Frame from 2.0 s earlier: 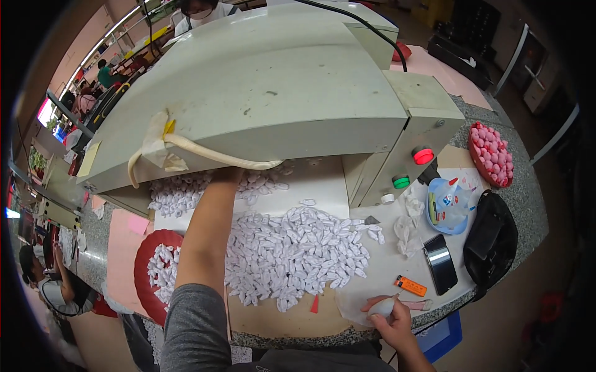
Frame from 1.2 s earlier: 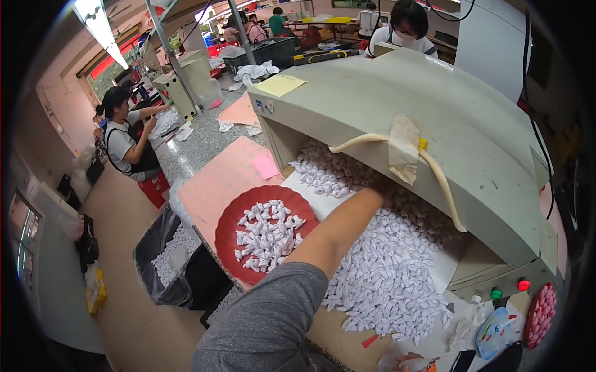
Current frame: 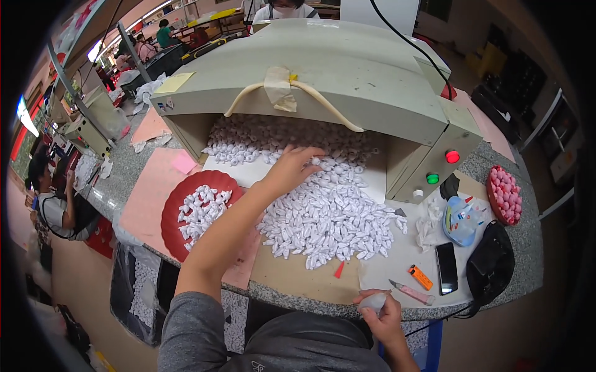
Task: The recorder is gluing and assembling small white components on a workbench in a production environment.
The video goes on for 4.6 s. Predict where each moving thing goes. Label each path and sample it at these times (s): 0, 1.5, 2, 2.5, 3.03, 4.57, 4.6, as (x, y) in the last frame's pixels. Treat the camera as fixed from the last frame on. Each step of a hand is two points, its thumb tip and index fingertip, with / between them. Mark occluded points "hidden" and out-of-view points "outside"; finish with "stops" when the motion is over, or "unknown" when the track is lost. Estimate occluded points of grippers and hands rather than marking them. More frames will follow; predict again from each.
translucent glue bottle: (372, 302) (369, 279) (357, 283) (349, 281) (348, 281) (367, 275) (370, 271)
left hand: (318, 172)/(323, 156) (310, 270)/(323, 262) (302, 268)/(315, 261) (304, 270)/(315, 262) (304, 270)/(315, 262) (299, 267)/(315, 263) (298, 267)/(313, 263)
right hand: (363, 308)/(364, 295) (369, 279)/(370, 274) (348, 289)/(362, 274) (337, 288)/(352, 274) (339, 288)/(352, 274) (356, 281)/(368, 271) (361, 278)/(372, 269)

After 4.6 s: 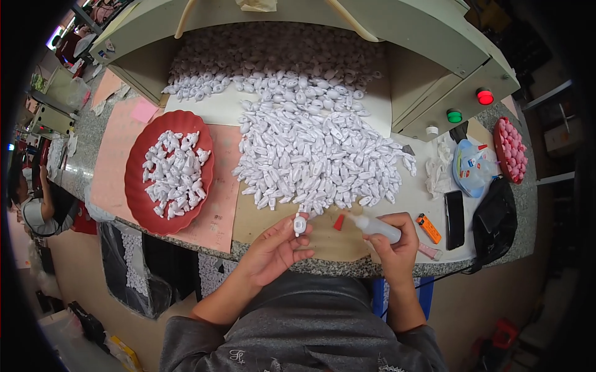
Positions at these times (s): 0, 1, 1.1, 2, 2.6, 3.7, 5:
translucent glue bottle: (378, 228) (383, 218) (374, 222) (356, 252) (359, 252) (364, 232) (372, 236)
round white plastic component: (299, 224) (302, 227) (302, 228) (320, 237) (320, 238) (300, 220) hidden
tapered white plastic piece: hidden (362, 213) (360, 211) (330, 241) (330, 242) (302, 211) hidden
left hand: (288, 224)/(306, 216) (289, 227)/(306, 220) (289, 228)/(306, 220) (312, 243)/(321, 230) (315, 245)/(320, 234) (286, 218)/(303, 217) (310, 152)/(325, 139)
right hand: (368, 237)/(380, 225) (373, 214)/(379, 207) (364, 218)/(369, 210) (336, 249)/(337, 236) (336, 248)/(336, 239) (340, 230)/(339, 217) (354, 245)/(366, 218)

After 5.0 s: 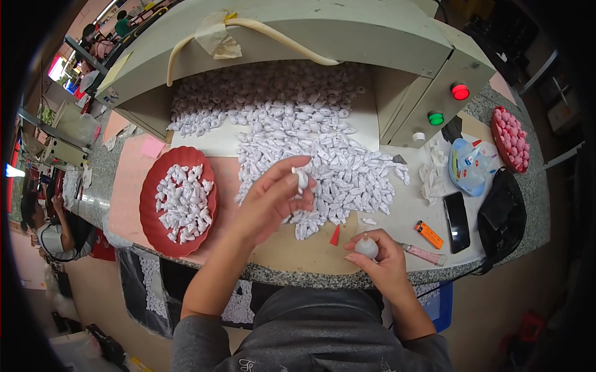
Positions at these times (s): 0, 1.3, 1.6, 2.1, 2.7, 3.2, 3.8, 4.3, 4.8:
translucent glue bottle: (366, 247) (347, 258) (346, 259) (347, 261) (368, 248) (410, 227) (367, 247) (344, 259) (345, 263)
round white plastic component: (301, 179) (303, 247) (304, 246) (302, 246) (299, 244) (285, 241) (297, 241) (307, 250) (309, 254)
tapered white plastic piece: (369, 221) (369, 221) (369, 221) (369, 221) (369, 221) (369, 221) (338, 241) (315, 253) (316, 256)
left hand: (292, 177)/(307, 162) (293, 247)/(307, 236) (294, 249)/(308, 235) (293, 248)/(306, 233) (290, 248)/(301, 233) (279, 249)/(284, 232) (290, 247)/(297, 231) (301, 257)/(305, 244) (305, 260)/(309, 250)
right hand: (349, 258)/(359, 231) (333, 269)/(351, 248) (333, 269)/(349, 249) (334, 269)/(349, 251) (358, 256)/(370, 239) (391, 226)/(399, 216) (343, 248)/(343, 238) (322, 260)/(324, 249) (324, 263)/(324, 255)

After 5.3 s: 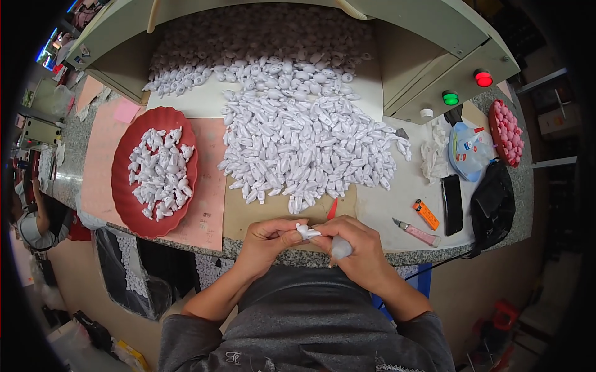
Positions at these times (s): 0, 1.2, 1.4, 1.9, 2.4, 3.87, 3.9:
translucent glue bottle: (341, 247) (382, 226) (381, 232) (369, 224) (340, 241) (348, 238) (348, 238)
round white plastic component: hidden hidden hidden (311, 185) (303, 206) (293, 218) (293, 218)
left hand: (297, 235)/(303, 224) (260, 109)/(254, 96) (286, 87)/(275, 79) (309, 200)/(311, 177) (298, 214)/(303, 194) (280, 218)/(297, 205) (280, 218)/(297, 205)
right hand: (319, 243)/(320, 231) (358, 224)/(355, 211) (355, 232)/(360, 213) (350, 235)/(357, 216) (322, 246)/(325, 225) (335, 250)/(352, 227) (335, 249)/(351, 227)

